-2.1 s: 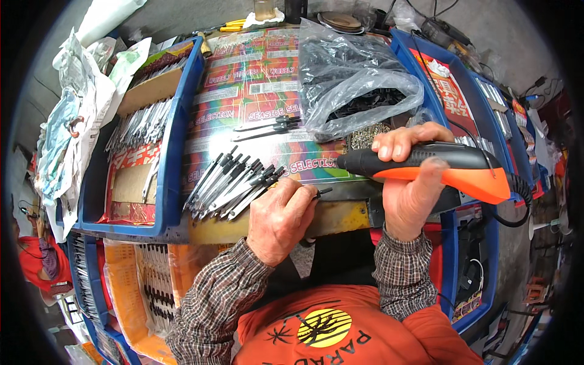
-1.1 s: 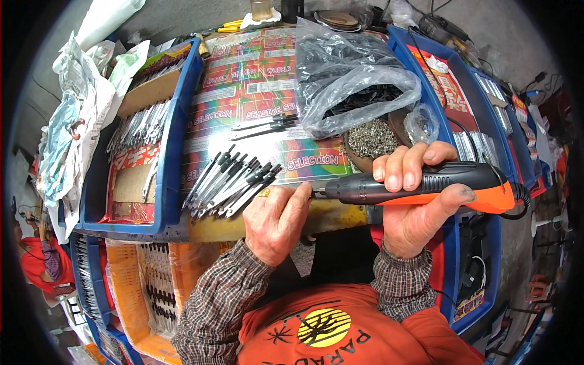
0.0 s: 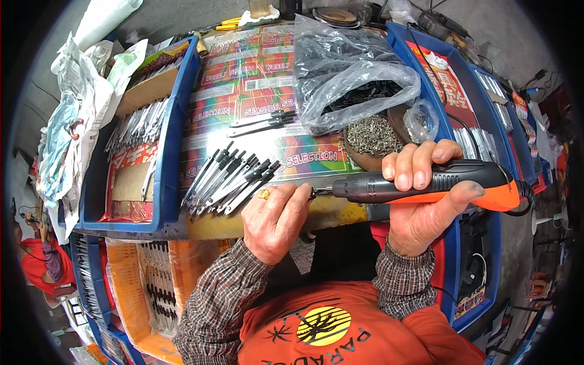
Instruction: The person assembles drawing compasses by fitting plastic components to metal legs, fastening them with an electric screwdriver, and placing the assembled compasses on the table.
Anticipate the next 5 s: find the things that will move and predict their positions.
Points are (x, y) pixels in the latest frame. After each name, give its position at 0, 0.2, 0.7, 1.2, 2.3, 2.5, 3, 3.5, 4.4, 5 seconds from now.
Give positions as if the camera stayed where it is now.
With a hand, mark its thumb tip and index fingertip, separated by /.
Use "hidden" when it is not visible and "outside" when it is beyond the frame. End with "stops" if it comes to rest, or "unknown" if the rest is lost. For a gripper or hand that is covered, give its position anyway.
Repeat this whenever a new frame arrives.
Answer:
black and orange electric screwdriver: (427, 185) (428, 187) (430, 190) (423, 223) (383, 252) (381, 251) (388, 251) (381, 251) (345, 255) (352, 255)
metal drawing compass with black top: (310, 193) (314, 193) (305, 195) (288, 230) (299, 234) (299, 236) (300, 234) (303, 231) stops
left hand: (299, 200)/(306, 188) (297, 202)/(308, 188) (299, 200)/(302, 187) (293, 235)/(294, 224) (302, 236)/(304, 237) (302, 239)/(304, 236) (302, 236)/(306, 236) (304, 234)/(307, 236) stops

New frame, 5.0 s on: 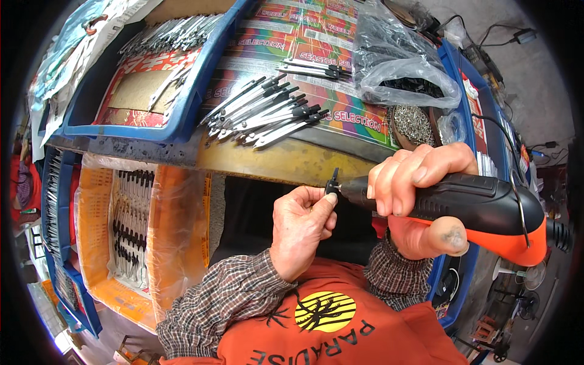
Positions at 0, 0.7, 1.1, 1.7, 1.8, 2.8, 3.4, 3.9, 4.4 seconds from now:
black and orange electric screwdriver: (447, 206) (444, 211) (438, 209) (440, 208) (441, 208) (474, 230) (480, 209) (484, 185) (476, 161)
metal drawing compass with black top: (330, 191) (331, 191) (330, 192) (330, 191) (330, 191) (305, 171) (313, 126) hidden hidden
metal drawing compass with black top: (312, 73) (312, 73) (312, 73) (312, 73) (312, 73) (312, 73) (312, 73) (330, 76) (336, 76)
left hand: (333, 194)/(333, 199) (335, 195)/(333, 200) (335, 195)/(333, 201) (335, 195)/(333, 200) (335, 195)/(333, 200) (302, 175)/(302, 166) (300, 136)/(315, 120) (316, 81)/(314, 78) (327, 81)/(329, 73)
right hand: (463, 272)/(425, 174) (449, 293)/(425, 183) (421, 285)/(409, 182) (425, 286)/(410, 180) (425, 292)/(411, 182) (480, 272)/(464, 203) (469, 227)/(456, 179) (484, 190)/(468, 157) (467, 148)/(461, 131)

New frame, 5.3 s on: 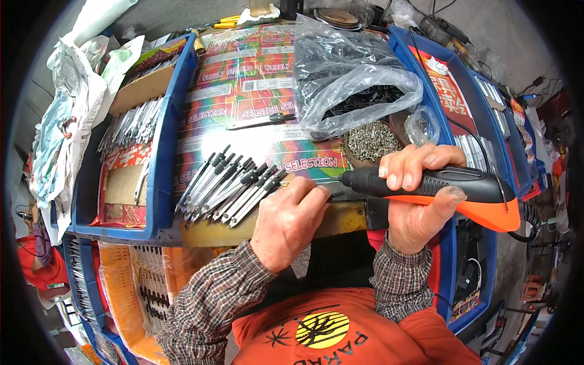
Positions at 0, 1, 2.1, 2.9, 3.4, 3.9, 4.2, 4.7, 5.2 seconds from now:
black and orange electric screwdriver: (431, 188) (439, 208) hidden (438, 238) (418, 259) (402, 264) (398, 267) stops
metal drawing compass with black top: (327, 197) (326, 199) (324, 202) (294, 232) (285, 244) (291, 251) (296, 257) (298, 253) (299, 244)
left hand: (320, 205)/(325, 192) (310, 207)/(320, 192) (310, 210)/(318, 196) (300, 235)/(297, 226) (291, 249)/(288, 238) (294, 252)/(298, 243) (299, 246)/(302, 243) (302, 253)/(304, 246) (302, 243)/(303, 243)
right hand: (456, 202)/(434, 158) (486, 242)/(450, 183) unknown

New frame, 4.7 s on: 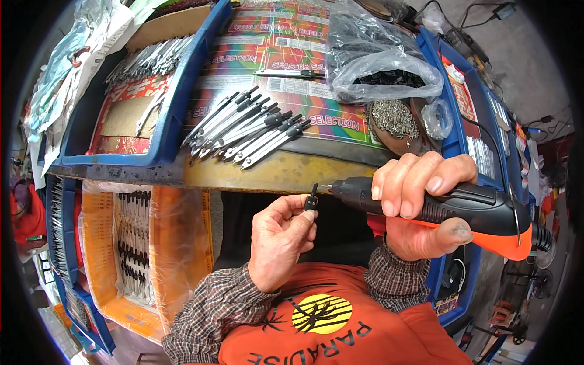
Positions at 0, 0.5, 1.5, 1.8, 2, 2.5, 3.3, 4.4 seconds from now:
black and orange electric screwdriver: (437, 210) (435, 211) (423, 210) (417, 201) (416, 197) (418, 201) (416, 214) (404, 201)
metal drawing compass with black top: (308, 210) (310, 201) (314, 197) stops
left hand: (312, 211)/(314, 205) (313, 201)/(313, 201) (315, 199)/(316, 200) stops

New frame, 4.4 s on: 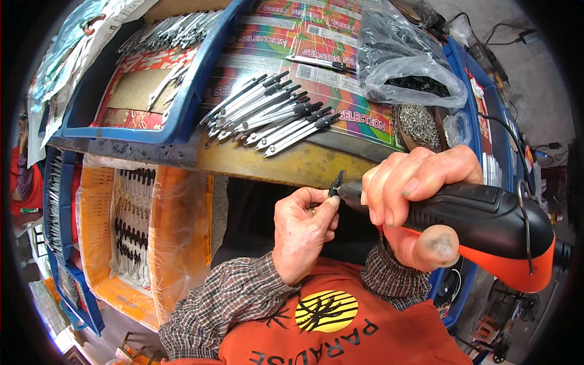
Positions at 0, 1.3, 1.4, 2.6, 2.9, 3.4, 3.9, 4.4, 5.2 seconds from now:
black and orange electric screwdriver: (451, 218) (483, 238) (485, 236) (481, 160) (475, 146) (475, 142) (478, 149) (481, 178) hidden
metal drawing compass with black top: (333, 193) (305, 157) (305, 152) hidden hidden hidden hidden (303, 135) (303, 135)
metal drawing compass with black top: (320, 63) (320, 63) (320, 63) (336, 72) (338, 55) (342, 85) (339, 136) (364, 158) (373, 148)
left hand: (337, 197)/(335, 200) (294, 158)/(300, 150) (294, 153)/(300, 146) (327, 70)/(327, 63) (332, 58)/(332, 51) (347, 91)/(352, 75) (346, 139)/(352, 125) (353, 163)/(363, 154) (358, 153)/(374, 137)
right hand: (436, 276)/(417, 179) (484, 272)/(464, 205) (482, 268)/(464, 203) (456, 129)/(471, 124) (448, 112)/(464, 110) (448, 105)/(459, 106) (451, 115)/(465, 113) (511, 199)/(490, 154) unknown

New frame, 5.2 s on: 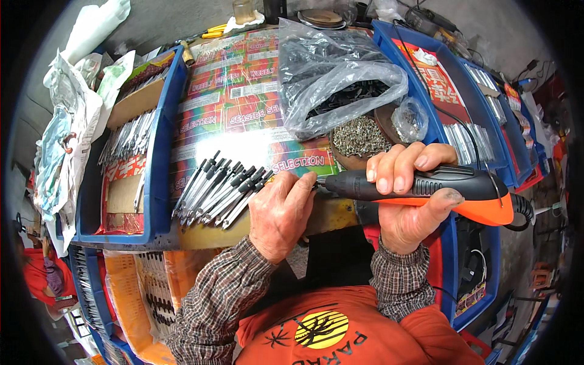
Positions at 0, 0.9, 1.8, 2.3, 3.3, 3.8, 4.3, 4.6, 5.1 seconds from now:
black and orange electric screwdriver: hidden (428, 188) (423, 186) (403, 182) (406, 191) (407, 195) (411, 199) (414, 201) (413, 203)
metal drawing compass with black top: (315, 185) (316, 188) (313, 199) (301, 209) stops
left hand: (305, 194)/(311, 176) (305, 200)/(309, 186) (298, 216)/(308, 196) (295, 213)/(297, 208) (292, 215)/(295, 199) (290, 218)/(296, 196) (291, 222)/(296, 199) (292, 222)/(298, 199) (294, 218)/(298, 200)

